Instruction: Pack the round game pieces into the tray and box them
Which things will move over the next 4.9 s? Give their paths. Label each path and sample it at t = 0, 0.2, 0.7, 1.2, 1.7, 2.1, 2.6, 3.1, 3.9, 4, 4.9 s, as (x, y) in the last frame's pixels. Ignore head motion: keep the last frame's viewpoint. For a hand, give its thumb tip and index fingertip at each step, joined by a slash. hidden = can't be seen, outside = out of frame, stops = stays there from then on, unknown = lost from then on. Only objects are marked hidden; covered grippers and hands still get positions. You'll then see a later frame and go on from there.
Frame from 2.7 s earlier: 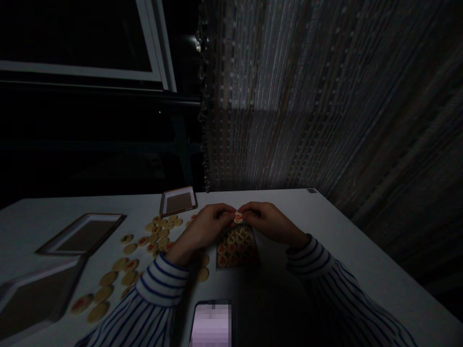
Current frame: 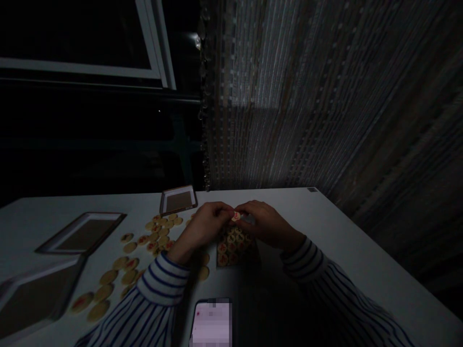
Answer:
round wooden game piece with red character: (236, 216) (236, 216) (237, 215) (246, 224) (250, 230) (250, 233) (250, 235) (251, 235) hidden hidden hidden
left hand: (234, 212)/(236, 215) (233, 212)/(236, 213) (232, 215)/(238, 215) (222, 219)/(224, 214) (221, 224)/(224, 222) (221, 226)/(224, 221) (220, 226)/(224, 221) (220, 227)/(224, 219) stops
right hand: (236, 223)/(234, 213) (237, 222)/(234, 213) (239, 220)/(236, 214) (247, 228)/(244, 221) (253, 239)/(249, 233) (253, 242)/(252, 237) (252, 243)/(253, 239) (252, 245)/(253, 239) (254, 246)/(254, 241) (254, 245)/(254, 242) (253, 228)/(255, 230)

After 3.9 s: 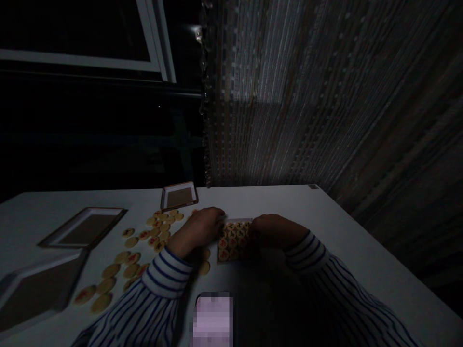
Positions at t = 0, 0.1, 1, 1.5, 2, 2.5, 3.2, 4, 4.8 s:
left hand: (221, 222)/(225, 215) (221, 222)/(225, 215) (220, 220)/(223, 212) (214, 213)/(218, 205) (210, 216)/(211, 217) (149, 220)/(150, 219) (148, 236)/(154, 230) (164, 216)/(172, 211) (169, 219)/(179, 214)
right hand: (255, 241)/(255, 236) (255, 241)/(255, 238) (255, 224)/(256, 226) (255, 220)/(256, 223) (253, 220)/(250, 222) (248, 216)/(243, 216) (233, 219)/(228, 216) (204, 209)/(200, 207) (198, 214)/(198, 214)

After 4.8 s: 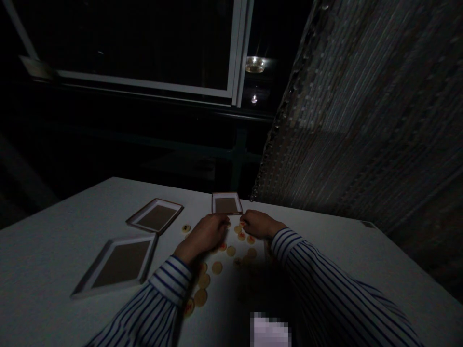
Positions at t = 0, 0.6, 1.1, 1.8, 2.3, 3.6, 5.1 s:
round wooden game piece with red character: (242, 223) (248, 216) (260, 226) (273, 244) (275, 250) (280, 250) (303, 253)
left hand: (225, 226)/(232, 223) (232, 219)/(237, 213) (258, 225)/(261, 224) (273, 243)/(272, 237) (273, 250)/(274, 242) (276, 259)/(275, 249) (277, 283)/(278, 278)
right hand: (245, 227)/(244, 226) (251, 223)/(246, 215) (263, 232)/(259, 224) (277, 251)/(271, 242) (278, 256)/(271, 246) (285, 256)/(277, 249) (306, 257)/(301, 252)

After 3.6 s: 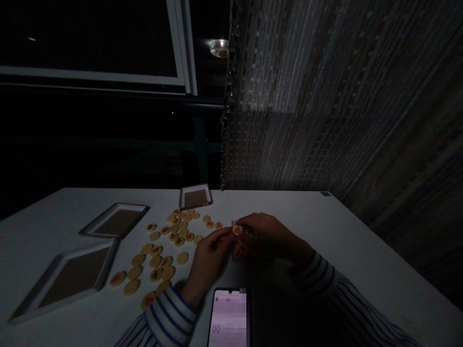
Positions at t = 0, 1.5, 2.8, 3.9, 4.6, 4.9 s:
round wooden game piece with red character: (237, 229) (264, 228) (264, 229) (264, 230) (264, 230) hidden
left hand: (233, 237)/(235, 229) (238, 259)/(241, 254) stops
right hand: (241, 233)/(236, 228) (265, 231)/(263, 228) (268, 235)/(262, 232) (269, 235)/(267, 236) (269, 234)/(267, 237) (267, 232)/(263, 228)

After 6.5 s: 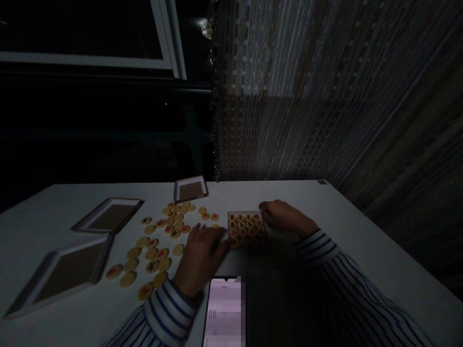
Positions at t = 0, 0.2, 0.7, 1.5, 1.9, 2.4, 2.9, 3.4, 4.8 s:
round wooden game piece with red character: (215, 217) (215, 217) (215, 217) (218, 210) (219, 206) (228, 205) (241, 214) (239, 210) (246, 208)
left hand: (228, 240)/(228, 232) (206, 221)/(207, 215) (212, 205)/(214, 201) (218, 216)/(219, 216) (221, 207)/(224, 204) (234, 208)/(233, 202) (247, 215)/(245, 214) (242, 210)/(243, 211) (233, 209)/(234, 203)
right hand: (264, 213)/(262, 213) (265, 210)/(261, 207) (261, 209)/(256, 205) (254, 212)/(248, 208) (255, 212)/(248, 207) (257, 202)/(251, 196) (257, 203)/(250, 197) (255, 205)/(248, 200) (249, 212)/(246, 205)

